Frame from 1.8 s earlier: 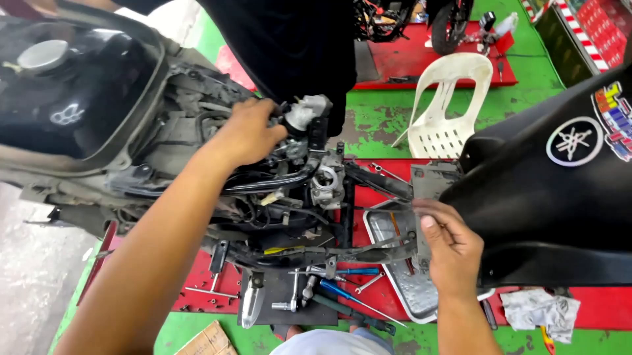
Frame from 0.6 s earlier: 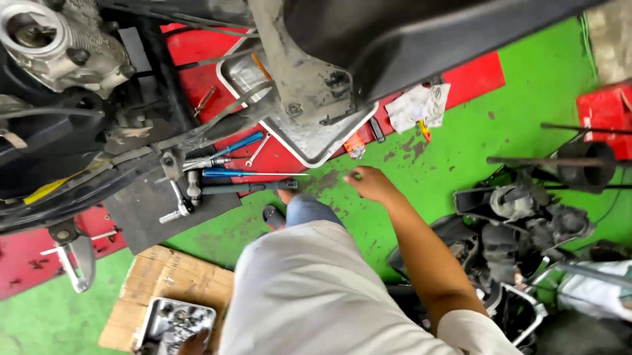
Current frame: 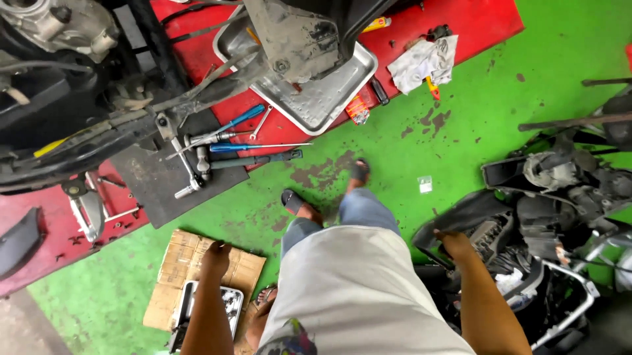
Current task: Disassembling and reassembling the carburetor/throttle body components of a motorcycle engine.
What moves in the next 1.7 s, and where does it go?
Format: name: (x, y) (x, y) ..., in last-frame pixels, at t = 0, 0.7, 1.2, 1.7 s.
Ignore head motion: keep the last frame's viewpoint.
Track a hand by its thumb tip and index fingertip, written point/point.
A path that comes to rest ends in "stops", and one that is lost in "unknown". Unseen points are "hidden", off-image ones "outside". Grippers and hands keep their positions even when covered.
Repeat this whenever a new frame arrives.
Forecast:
dirty white rag: (423, 64) (423, 64) (422, 63) outside
left hand: (229, 249)/(228, 245) (455, 97)/(438, 88) (440, 62)/(435, 65) outside
right hand: (436, 234)/(439, 240) (562, 233)/(554, 240) unknown

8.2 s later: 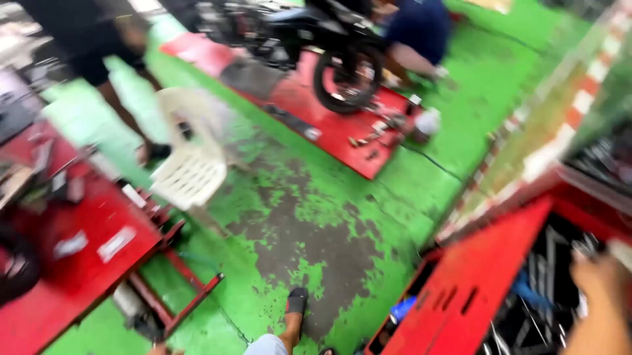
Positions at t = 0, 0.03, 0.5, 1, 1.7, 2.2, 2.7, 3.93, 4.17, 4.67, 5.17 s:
dirty white rag: hidden hidden (241, 286) outside outside outside outside outside outside outside outside
large silver combination wrench: hidden hidden (458, 229) (181, 333) hidden hidden hidden outside outside outside outside
right hand: (575, 250)/(595, 261) (575, 250)/(595, 261) (447, 245)/(454, 227) (186, 348)/(171, 334) outside outside outside outside outside outside outside

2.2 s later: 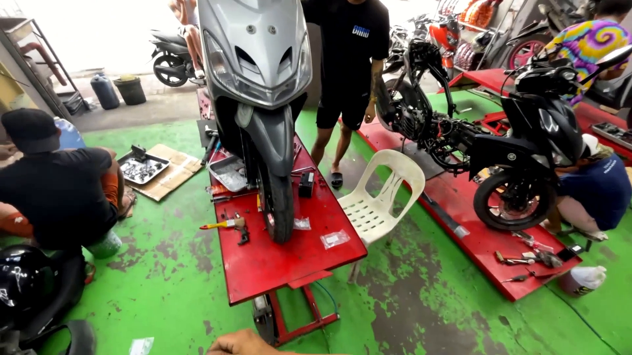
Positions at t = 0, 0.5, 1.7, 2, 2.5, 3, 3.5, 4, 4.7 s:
dirty white rag: (239, 350) outside outside (15, 168) (56, 123) (114, 125) (132, 69) (153, 55) (176, 79)
large silver combination wrench: hidden hidden outside outside (48, 120) (115, 107) (148, 73) (199, 54) (189, 73)
right hand: (208, 353)/outside (181, 333)/(186, 332) (10, 230)/(16, 240) (31, 175)/(37, 183) (62, 125)/(70, 132) (96, 81)/(96, 83) (152, 62)/(147, 65) (202, 52)/(201, 54) (190, 67)/(190, 75)

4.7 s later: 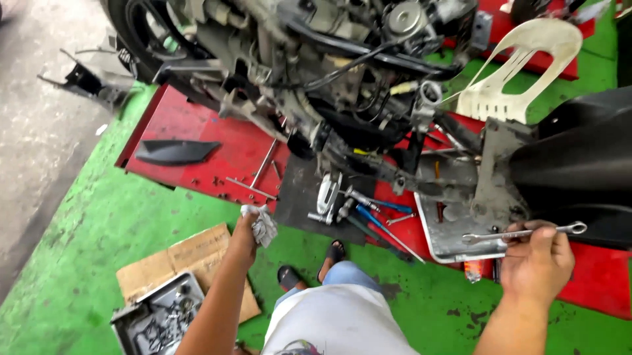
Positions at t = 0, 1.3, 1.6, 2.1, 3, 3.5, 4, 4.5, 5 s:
silver carburetor with intake elbow: (415, 24) (420, 29) (409, 40) (411, 38) (427, 6) (433, 2) (433, 8) (430, 27) (439, 18)
dirty white rag: (261, 225) (275, 173) stops
large silver combination wrench: (523, 233) (589, 145) (554, 174) (540, 178) (491, 18) (463, 7) (461, 3) outside (456, 18)
left hand: (256, 214)/(258, 213) (432, 15)/outside (417, 42)/outside (419, 40)/(412, 11) outside outside outside outside outside
right hand: (545, 226)/(532, 233) (610, 155)/(586, 149) (572, 181)/(552, 174) (556, 186)/(540, 176) (487, 30)/(483, 16) (460, 18)/(457, 3) (454, 11)/outside outside (455, 31)/(462, 19)

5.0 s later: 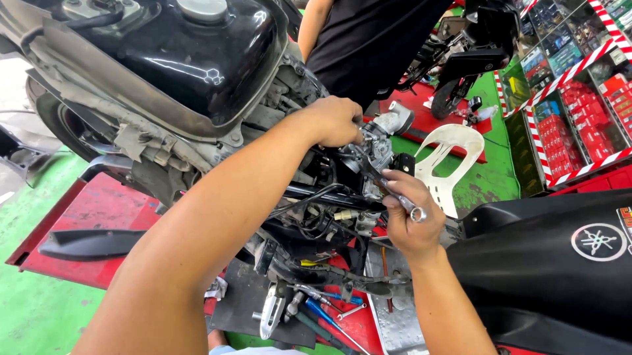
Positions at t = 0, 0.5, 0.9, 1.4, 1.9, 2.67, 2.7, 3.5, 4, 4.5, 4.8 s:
silver carburetor with intake elbow: (373, 144) (373, 147) (371, 155) (375, 147) (375, 146) (370, 150) (370, 150) (373, 129) (379, 131) (397, 144) (394, 143)
large silver combination wrench: (385, 184) (381, 183) (398, 129) (391, 188) (387, 183) (393, 125) (394, 124) (384, 137) (382, 158) (382, 170) (385, 167)
left hand: (361, 135)/(360, 125) (361, 136)/(359, 126) (361, 141)/(362, 130) (362, 139)/(363, 126) (365, 139)/(362, 125) (364, 135)/(363, 121) (364, 134)/(364, 120) (366, 144)/(365, 121) (368, 151)/(368, 123) (408, 144)/(376, 126) (406, 141)/(375, 126)
right hand: (385, 198)/(391, 183) (379, 193)/(382, 178) (402, 126)/(392, 129) (385, 198)/(388, 181) (381, 190)/(382, 176) (395, 124)/(386, 128) (395, 123)/(386, 126) (373, 145)/(372, 145) (367, 165)/(369, 157) (373, 177)/(371, 167) (379, 177)/(372, 168)

